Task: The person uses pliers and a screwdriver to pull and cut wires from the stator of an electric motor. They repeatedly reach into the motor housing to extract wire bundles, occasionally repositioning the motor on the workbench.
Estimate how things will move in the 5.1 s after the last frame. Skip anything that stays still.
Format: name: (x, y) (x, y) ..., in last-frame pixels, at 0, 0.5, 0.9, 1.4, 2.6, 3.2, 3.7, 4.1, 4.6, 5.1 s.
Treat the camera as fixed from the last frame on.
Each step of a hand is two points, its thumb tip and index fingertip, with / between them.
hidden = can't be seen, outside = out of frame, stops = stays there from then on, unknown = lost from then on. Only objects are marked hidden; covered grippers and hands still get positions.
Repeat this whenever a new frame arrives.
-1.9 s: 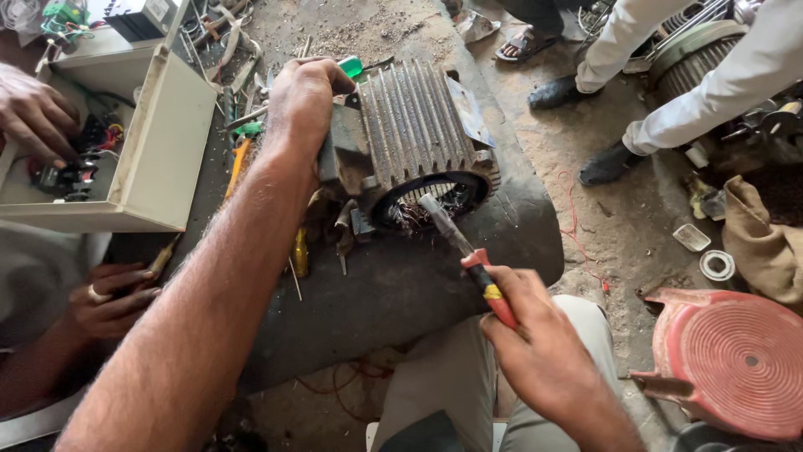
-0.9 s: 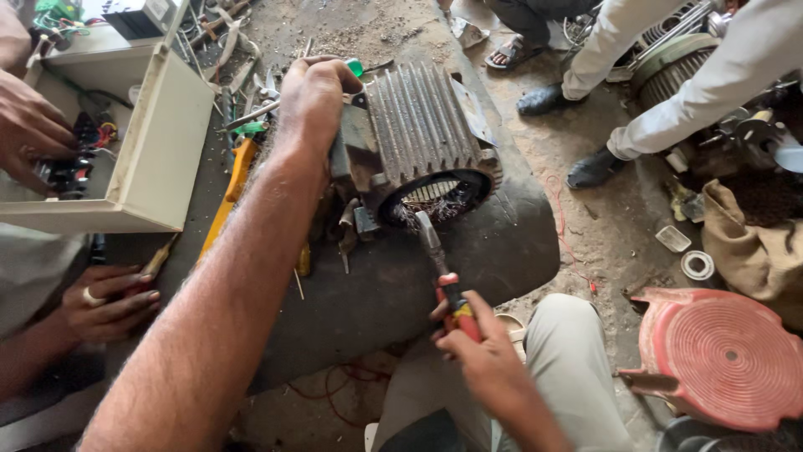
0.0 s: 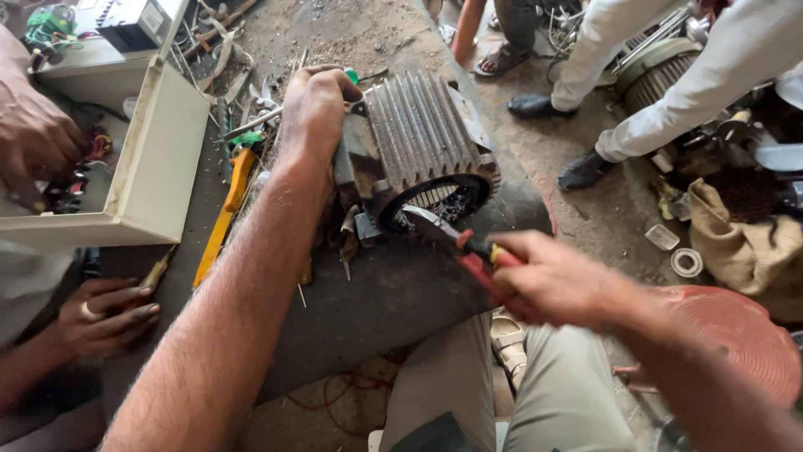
red-handled pliers: (465, 242) (458, 230) (462, 260) (446, 264) (265, 306) (260, 312) stops
small yellow-handled screwdriver: (306, 269) (306, 269) (306, 269) hidden (280, 249) (181, 285) (455, 290) (461, 228) (450, 227) (452, 219)
finned electric motor housing with stator: (420, 147) (420, 138) (418, 142) (408, 145) (401, 150) (401, 150) (401, 150) (411, 144) (409, 153) (412, 154)
left hand: (346, 85)/(347, 79) (342, 85)/(337, 75) (344, 84)/(344, 74) (345, 87)/(342, 74) (289, 204)/(278, 197) (218, 216)/(226, 216) (304, 132)/(297, 157) (378, 61)/(348, 65) (394, 75)/(360, 80) (394, 80)/(358, 85)
right hand: (489, 280)/(480, 279) (464, 264)/(447, 229) (468, 320)/(459, 285) (451, 318)/(458, 288) (266, 343)/(250, 313) (365, 332)/(370, 290) (455, 299)/(451, 282) (453, 241)/(454, 230) (445, 250)/(444, 232) (453, 256)/(451, 234)

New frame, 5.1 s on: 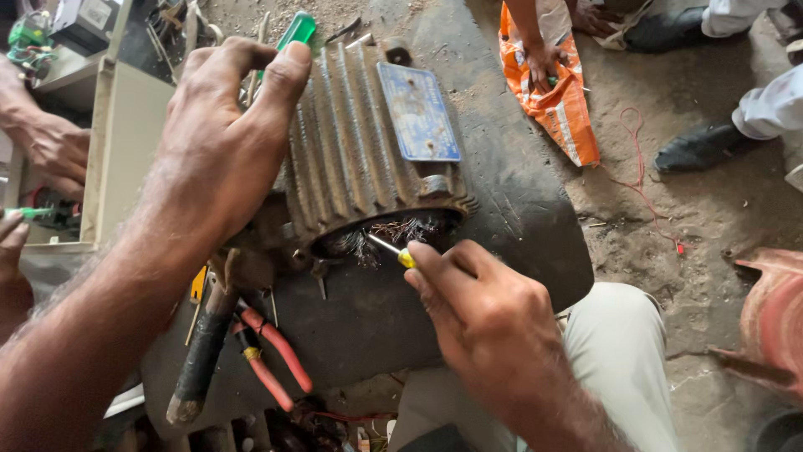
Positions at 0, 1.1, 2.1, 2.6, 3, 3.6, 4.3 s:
small yellow-handled screwdriver: (406, 257) (403, 276) (402, 277) (393, 276) (406, 282) (364, 283) (402, 277)
left hand: (291, 56)/(272, 61) (275, 49)/(259, 52) (274, 49)/(260, 58) (274, 44)/(256, 50) (278, 42)/(271, 59) (272, 48)/(265, 62) (281, 50)/(266, 57)
right hand: (428, 292)/(426, 258) (408, 284)/(401, 264) (395, 286)/(397, 286) (388, 278)/(391, 289) (387, 290)/(400, 286) (374, 290)/(348, 318) (381, 285)/(397, 276)

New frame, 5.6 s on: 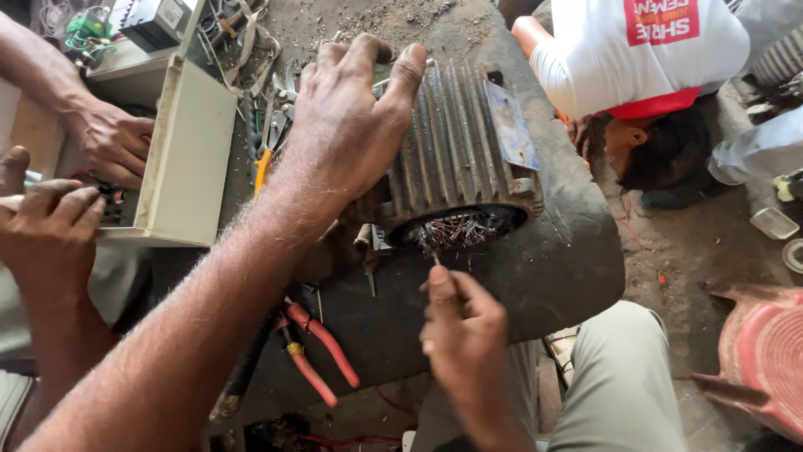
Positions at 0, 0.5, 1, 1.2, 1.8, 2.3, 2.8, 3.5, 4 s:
red-handled pliers: (295, 325) (295, 325) (295, 325) (295, 325) hidden hidden (393, 416) (489, 267) (471, 284)
small yellow-handled screwdriver: (437, 264) (424, 267) (420, 264) (419, 263) (298, 406) hidden hidden hidden hidden
finned electric motor housing with stator: (452, 151) (446, 148) (442, 144) (436, 142) (440, 141) (446, 138) (436, 136) (447, 134) (445, 132)
left hand: (412, 56)/(379, 57) (408, 55)/(374, 56) (398, 39)/(353, 23) (372, 23)/(334, 12) (381, 30)/(347, 14) (388, 18)/(357, 13) (383, 30)/(356, 9) (388, 20)/(362, 13) (379, 15)/(354, 14)
right hand: (438, 270)/(424, 288) (433, 270)/(405, 290) (430, 258)/(400, 272) (449, 260)/(433, 268) (310, 381)/(317, 350) (290, 389)/(286, 358) outside/(383, 417) (505, 345)/(495, 266) (476, 344)/(465, 318)

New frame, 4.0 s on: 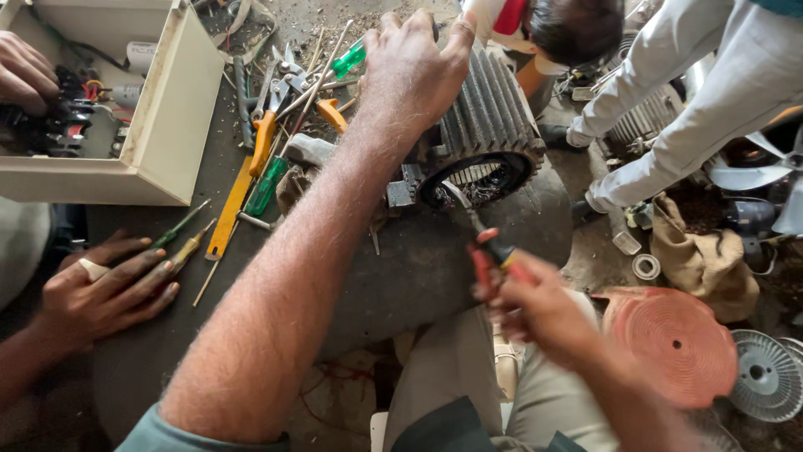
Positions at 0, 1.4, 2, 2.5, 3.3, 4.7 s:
red-handled pliers: (486, 244) (478, 212) (464, 220) (480, 214) (464, 209) (445, 214)
finned electric motor housing with stator: (477, 123) (479, 129) (480, 126) (480, 127) (480, 128) (523, 163)
left hand: (462, 22)/(418, 20) (464, 39)/(450, 19) (465, 26)/(424, 40) (467, 26)/(423, 33) (467, 29)/(420, 39) outside
right hand: (497, 285)/(484, 269) (494, 259)/(497, 215) (459, 264)/(460, 248) (482, 272)/(469, 243) (453, 251)/(457, 235) (454, 237)/(443, 222)

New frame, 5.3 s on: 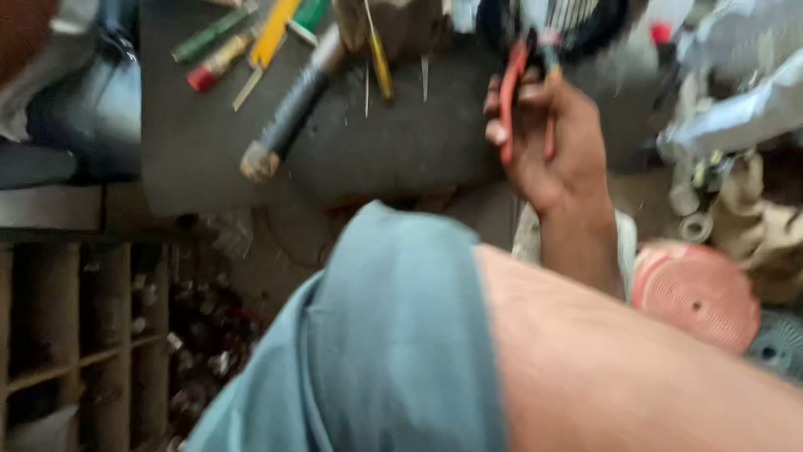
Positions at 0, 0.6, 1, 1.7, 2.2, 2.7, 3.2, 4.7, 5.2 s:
red-handled pliers: (531, 60) (488, 126) (490, 105) (493, 113) (523, 107) (502, 124) (502, 130) (494, 94) (494, 132)
finned electric motor housing with stator: (552, 23) (552, 23) (552, 23) outside outside outside outside outside outside
right hand: (529, 92)/(514, 61) (484, 180)/(492, 160) (485, 166)/(498, 138) (480, 160)/(470, 156) (499, 164)/(490, 147) (503, 180)/(508, 136) (496, 181)/(492, 173) (484, 145)/(475, 132) (494, 185)/(496, 166)

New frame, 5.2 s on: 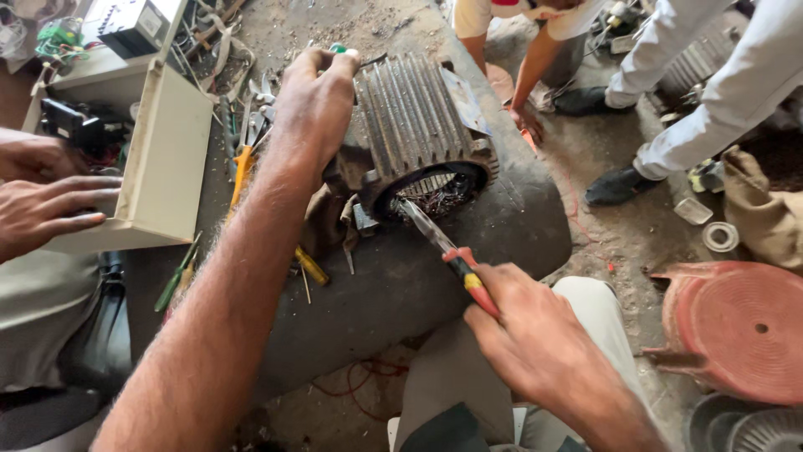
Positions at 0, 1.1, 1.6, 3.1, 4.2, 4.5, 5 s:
red-handled pliers: (457, 257) (457, 256) (442, 240) (478, 340) (424, 224) (434, 234) (451, 250)
left hand: (345, 53)/(343, 67) (341, 53)/(344, 70) (339, 51)/(340, 73) (337, 51)/(333, 66) (328, 56)/(328, 75) (331, 52)/(332, 72) (339, 56)/(337, 73)
right hand: (475, 313)/(475, 285) (454, 313)/(450, 263) (459, 289)/(462, 272) (482, 378)/(473, 366) (434, 266)/(429, 264) (439, 269)/(429, 271) (459, 307)/(464, 265)

